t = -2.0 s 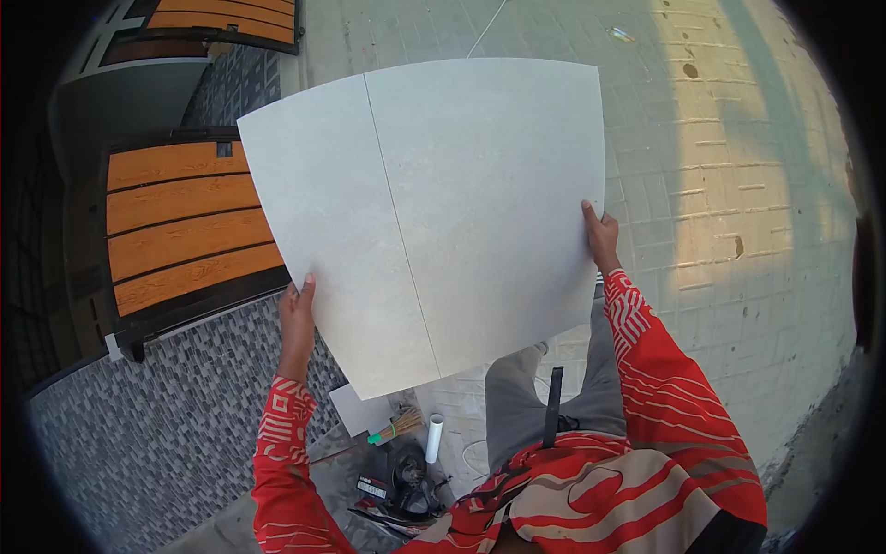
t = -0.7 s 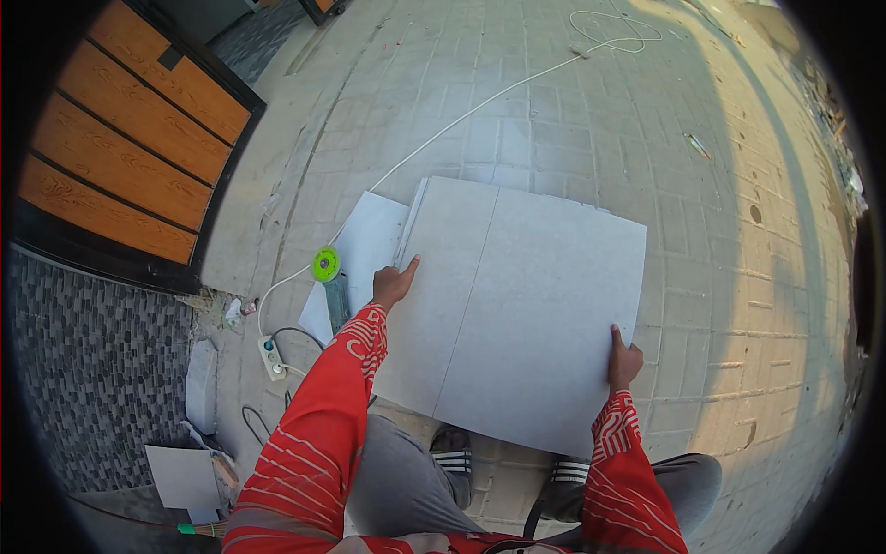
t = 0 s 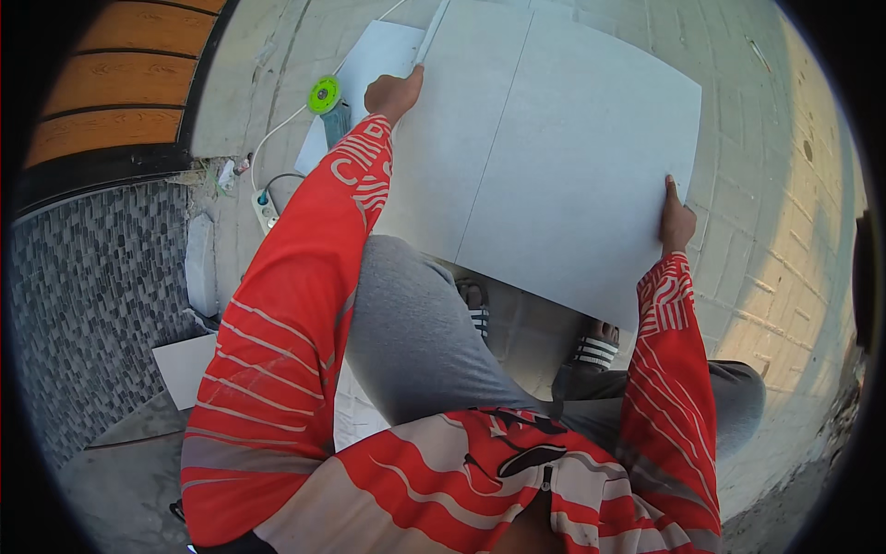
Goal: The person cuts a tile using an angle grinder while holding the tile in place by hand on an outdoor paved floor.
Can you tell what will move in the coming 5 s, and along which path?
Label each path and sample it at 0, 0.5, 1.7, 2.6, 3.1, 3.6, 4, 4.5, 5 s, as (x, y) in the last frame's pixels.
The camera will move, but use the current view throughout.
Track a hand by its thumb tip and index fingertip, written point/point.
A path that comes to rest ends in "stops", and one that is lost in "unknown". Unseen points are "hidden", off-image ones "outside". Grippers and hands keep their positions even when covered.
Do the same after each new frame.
teal angle grinder with green disc: (335, 122) (335, 122) (335, 122) (357, 112) (352, 106) (338, 89) (313, 110) (339, 111) (359, 102)
left hand: (421, 62)/(395, 87) (369, 220)/(382, 219) (419, 252)/(440, 250) (381, 118)/(351, 124) (409, 97)/(409, 79) (338, 79)/(327, 65) (332, 69)/(294, 86) (360, 77)/(324, 88) (386, 72)/(357, 80)
right hand: (667, 174)/(672, 207) (666, 165)/(665, 205) (689, 173)/(704, 196) (624, 109)/(646, 117) (517, 135)/(562, 130) (366, 165)/(392, 115) (472, 280)/(469, 242) (487, 253)/(483, 224) (489, 255)/(486, 225)

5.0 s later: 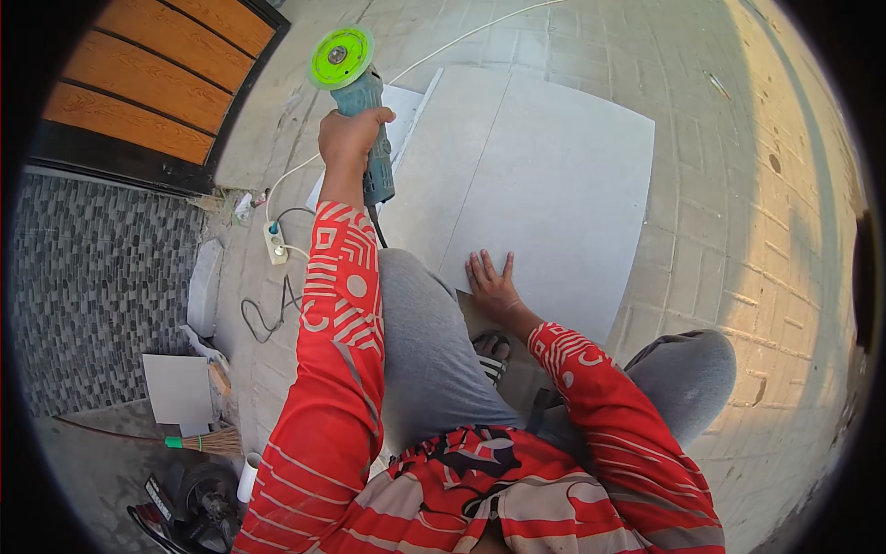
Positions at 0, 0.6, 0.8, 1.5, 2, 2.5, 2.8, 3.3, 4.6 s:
teal angle grinder with green disc: (363, 122) (340, 130) (375, 134) (408, 111) (376, 121) (376, 121) (375, 122) (348, 129) (485, 75)
left hand: (386, 110)/(365, 118) (368, 110)/(349, 115) (402, 113)/(386, 119) (414, 102)/(428, 99) (377, 105)/(396, 111) (382, 106)/(397, 110) (381, 110)/(395, 111) (359, 124)/(367, 123) (495, 83)/(488, 76)
right hand: (472, 284)/(468, 257) (453, 280)/(462, 246) (421, 218)/(440, 194) (425, 155)/(409, 136) (395, 155)/(380, 140) (393, 161)/(382, 141) (394, 157)/(378, 143) (392, 172)/(396, 159) (608, 209)/(640, 236)

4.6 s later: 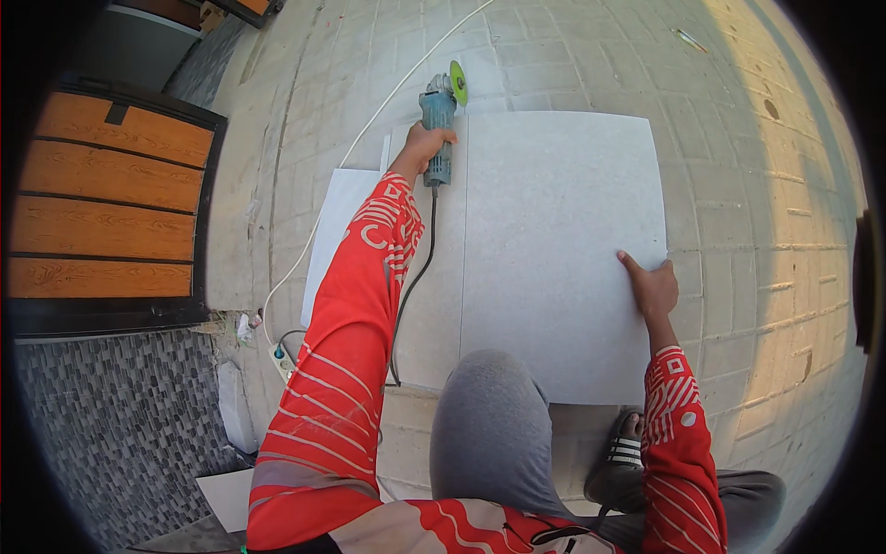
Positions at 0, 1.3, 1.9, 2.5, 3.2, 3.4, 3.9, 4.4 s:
left hand: (452, 134)/(442, 126) (453, 140)/(440, 135) (457, 139)/(444, 134) (453, 140)/(440, 140) stops
right hand: (620, 252)/(660, 265) (534, 242)/(550, 208) unknown

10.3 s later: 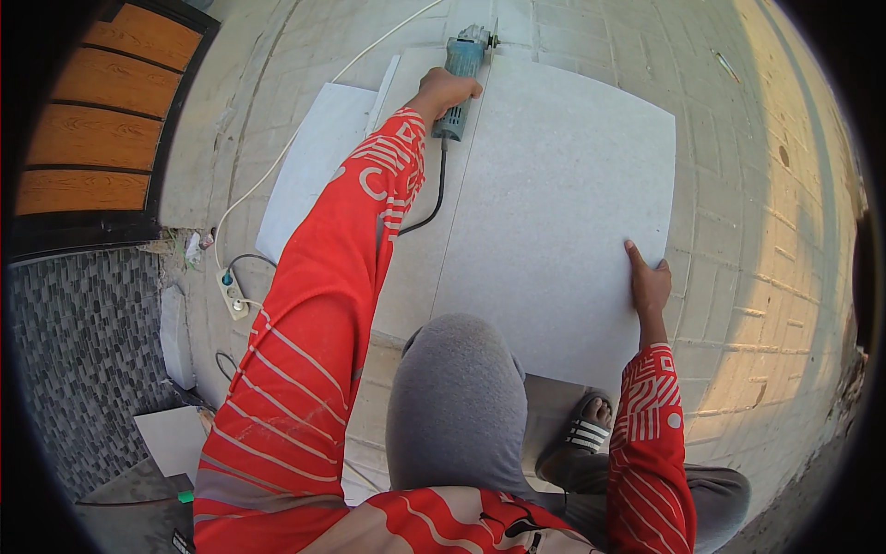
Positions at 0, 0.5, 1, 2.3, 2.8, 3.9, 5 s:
teal angle grinder with green disc: (460, 82) (459, 84) (458, 89) (462, 95) (457, 102) (452, 109) (450, 120)
left hand: (477, 89)/(457, 90) (475, 94)/(454, 92) (477, 98)/(454, 97) (477, 102)/(453, 102) (475, 108)/(451, 107) (469, 118)/(444, 115) (466, 132)/(442, 125)

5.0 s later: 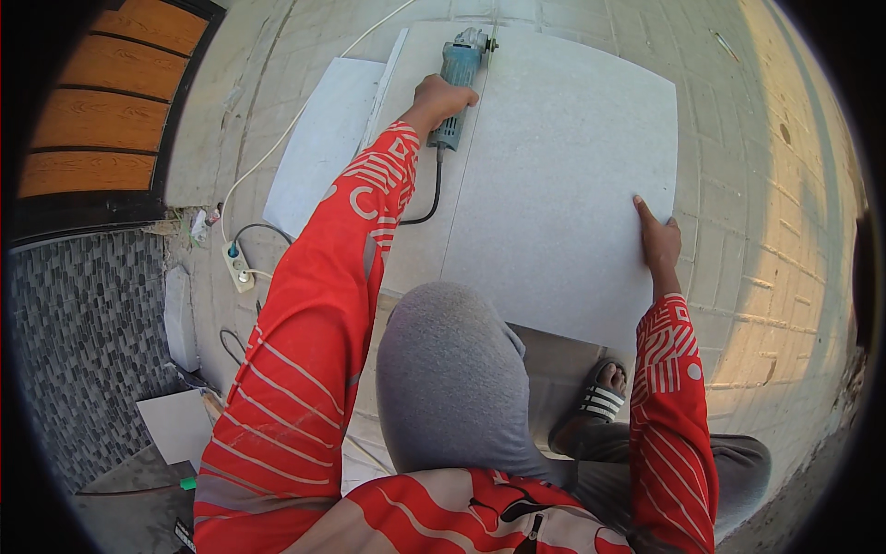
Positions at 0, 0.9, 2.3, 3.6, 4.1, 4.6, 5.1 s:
teal angle grinder with green disc: (457, 89) (454, 97) (450, 107) (444, 118) (444, 123) stops
left hand: (473, 98)/(449, 94) (470, 106)/(446, 101) (464, 119)/(440, 112) (461, 131)/(434, 124) (460, 138)/(434, 128) (460, 140)/(434, 131) (459, 143)/(433, 135)

